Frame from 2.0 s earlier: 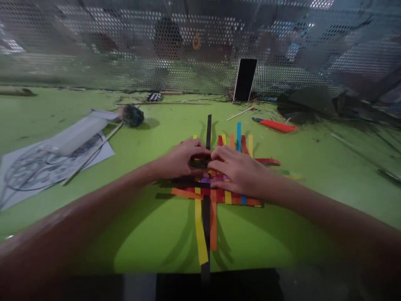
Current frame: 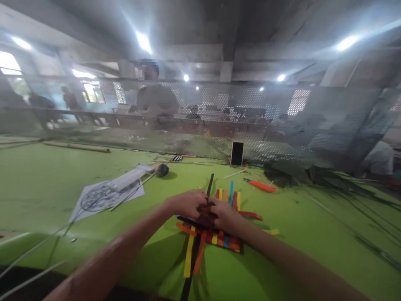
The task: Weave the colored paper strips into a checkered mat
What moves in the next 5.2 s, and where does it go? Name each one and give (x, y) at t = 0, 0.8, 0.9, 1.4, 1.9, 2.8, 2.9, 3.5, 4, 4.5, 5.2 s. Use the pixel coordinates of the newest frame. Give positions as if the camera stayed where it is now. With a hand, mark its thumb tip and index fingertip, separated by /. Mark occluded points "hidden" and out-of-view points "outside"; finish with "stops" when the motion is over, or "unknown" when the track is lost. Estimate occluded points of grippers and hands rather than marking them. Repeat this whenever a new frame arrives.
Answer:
woven mat of colored paper strips: (215, 221) (215, 209) stops
left hand: (202, 216)/(202, 215) (205, 205)/(208, 205) (204, 208)/(206, 209) (201, 215)/(206, 211) (202, 216)/(207, 212) (205, 211)/(205, 212) (205, 211)/(205, 213) (205, 211)/(204, 212) (204, 212)/(204, 212) (204, 213)/(206, 212) (201, 202)/(205, 200)

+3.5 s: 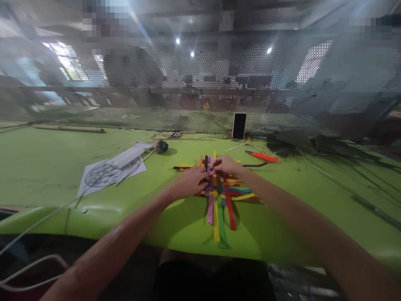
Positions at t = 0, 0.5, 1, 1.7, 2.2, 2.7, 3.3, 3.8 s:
left hand: (208, 182)/(208, 183) (207, 183)/(208, 183) (208, 184)/(210, 183) (204, 174)/(207, 173) (206, 172)/(209, 173) (208, 173)/(209, 174) (203, 172)/(209, 174) (202, 171)/(207, 172)

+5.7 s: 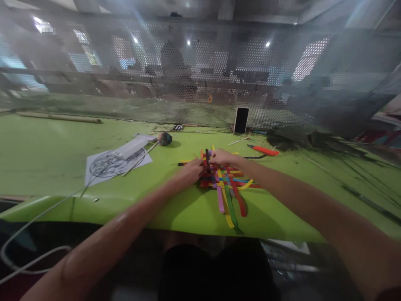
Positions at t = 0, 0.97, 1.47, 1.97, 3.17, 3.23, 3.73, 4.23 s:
right hand: (210, 164)/(213, 166) (210, 168)/(211, 166) (210, 168)/(210, 167) (208, 168)/(211, 167) (234, 168)/(224, 168) (233, 169)/(223, 169) (228, 171)/(219, 169) unknown

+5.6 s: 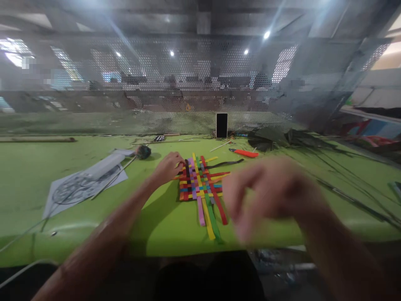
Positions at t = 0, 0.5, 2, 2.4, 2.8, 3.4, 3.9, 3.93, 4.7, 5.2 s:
left hand: (182, 163)/(185, 165) (195, 173)/(194, 164) (188, 173)/(195, 167) (190, 172)/(195, 163) (189, 173)/(195, 165) (190, 173)/(192, 166) (186, 170)/(190, 166) stops
right hand: (233, 190)/(230, 194) (210, 162)/(203, 157) (202, 168)/(204, 168) (203, 167)/(203, 167) (203, 168)/(204, 169) (201, 169)/(203, 168) (202, 169)/(203, 169) (201, 169)/(203, 169) (207, 167)/(203, 169) (207, 167)/(204, 169)

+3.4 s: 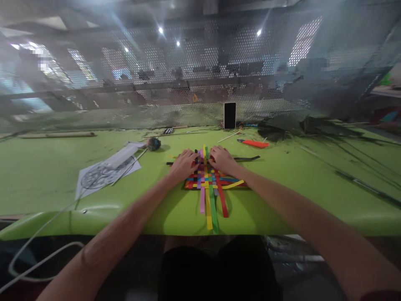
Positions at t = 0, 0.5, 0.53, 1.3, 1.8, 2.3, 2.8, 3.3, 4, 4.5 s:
woven mat of colored paper strips: (207, 173) (207, 173) (207, 173) (207, 173) (207, 173) (207, 173) (207, 174) (207, 173) (207, 174) (218, 179)
left hand: (198, 163)/(200, 157) (194, 161)/(198, 157) (194, 161)/(198, 157) (194, 162)/(199, 159) (194, 162)/(200, 158) (194, 163)/(200, 159) (194, 162)/(199, 160) (195, 161)/(200, 160) (176, 165)/(177, 164) (182, 196)/(182, 198)
right hand: (209, 160)/(211, 159) (209, 160)/(211, 160) (209, 160)/(211, 160) (215, 158)/(211, 160) (214, 158)/(212, 160) (220, 156)/(213, 160) (215, 160)/(213, 164) (208, 170)/(211, 164) (207, 170)/(215, 166) (216, 175)/(212, 170)

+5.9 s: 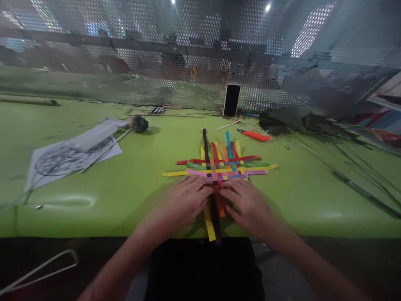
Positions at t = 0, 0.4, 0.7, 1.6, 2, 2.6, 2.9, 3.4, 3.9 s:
left hand: (210, 199)/(214, 195) (209, 190)/(210, 192) (207, 191)/(211, 194) (207, 195)/(214, 196) (206, 201)/(210, 201) (208, 200)/(213, 197) (210, 200)/(215, 196) (208, 200)/(219, 195) (206, 199)/(218, 194)
right hand: (223, 201)/(216, 196) (222, 193)/(217, 194) (220, 188)/(220, 192) (221, 187)/(221, 188) (219, 184)/(219, 188) (230, 204)/(216, 197) (228, 207)/(215, 199) (230, 206)/(216, 199) (234, 203)/(218, 192)

